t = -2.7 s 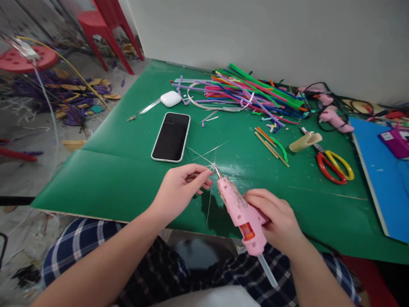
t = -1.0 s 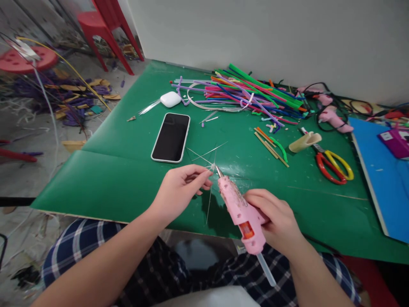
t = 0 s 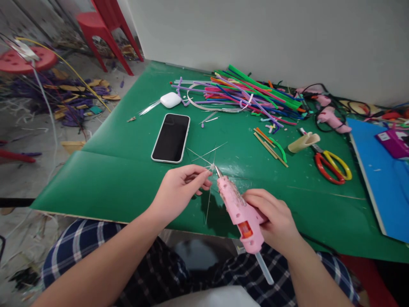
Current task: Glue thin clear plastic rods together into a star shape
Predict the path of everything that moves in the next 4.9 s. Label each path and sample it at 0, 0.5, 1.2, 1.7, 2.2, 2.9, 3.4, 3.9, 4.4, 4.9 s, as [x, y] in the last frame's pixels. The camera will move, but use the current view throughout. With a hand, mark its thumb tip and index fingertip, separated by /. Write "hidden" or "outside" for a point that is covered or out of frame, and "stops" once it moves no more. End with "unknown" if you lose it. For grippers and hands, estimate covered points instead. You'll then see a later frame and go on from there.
pink hot glue gun: [241, 213] [240, 213] [238, 214] [237, 213] [237, 216] [243, 215] [233, 216] stops
right hand: [252, 210]/[241, 204] [252, 211]/[240, 204] [246, 210]/[238, 204] [244, 210]/[237, 203] [242, 211]/[237, 204] [246, 212]/[242, 203] [243, 211]/[237, 203] stops

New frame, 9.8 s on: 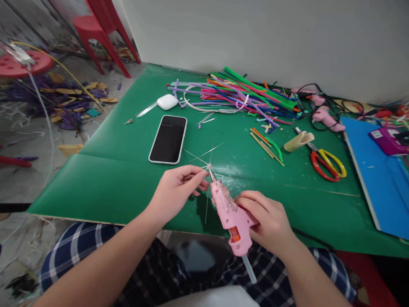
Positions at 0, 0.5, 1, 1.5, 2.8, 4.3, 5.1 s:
pink hot glue gun: [232, 217] [235, 213] [231, 219] [233, 215] [271, 176] hidden hidden
star of thin clear plastic rods: [209, 167] [209, 167] [208, 167] [209, 167] [209, 170] hidden [196, 191]
right hand: [242, 213]/[234, 205] [244, 209]/[237, 201] [241, 213]/[233, 205] [241, 211]/[235, 202] [275, 183]/[278, 174] unknown

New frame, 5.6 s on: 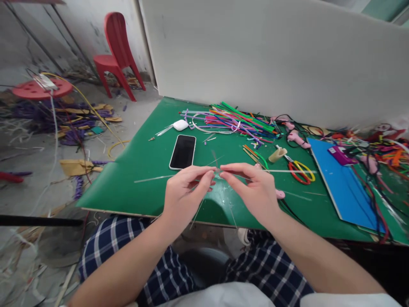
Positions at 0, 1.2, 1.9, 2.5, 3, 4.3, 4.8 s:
star of thin clear plastic rods: [217, 172] [228, 184] stops
left hand: [214, 173]/[218, 171] [227, 187]/[226, 188] [226, 189]/[229, 185] [225, 188]/[227, 186] [224, 193]/[230, 185] [226, 187]/[226, 189] [228, 187]/[228, 187]
right hand: [222, 175]/[219, 170] [242, 184]/[236, 187] [241, 179]/[238, 184] [239, 180]/[235, 184] [239, 179]/[237, 181] [237, 182]/[233, 185] [235, 183]/[234, 184]

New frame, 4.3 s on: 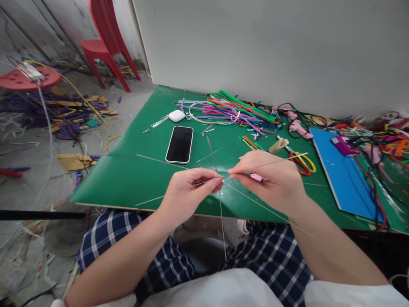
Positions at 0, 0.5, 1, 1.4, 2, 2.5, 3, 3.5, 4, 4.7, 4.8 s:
pink hot glue gun: [258, 177] [258, 177] [258, 177] [258, 177] [258, 172] [257, 227] [232, 210] stops
star of thin clear plastic rods: [223, 177] [224, 177] [226, 176] [225, 175] [219, 162] [209, 154] stops
left hand: [222, 180]/[223, 182] [225, 180]/[225, 181] [224, 176]/[218, 173] [224, 175]/[218, 177] [216, 162]/[212, 164] [207, 157]/[205, 158] [205, 161]/[205, 159] stops
right hand: [234, 175]/[229, 178] [233, 176]/[231, 177] [236, 171]/[234, 172] [235, 174]/[232, 170] [263, 181]/[262, 172] [259, 236]/[252, 218] [238, 212]/[237, 198] stops

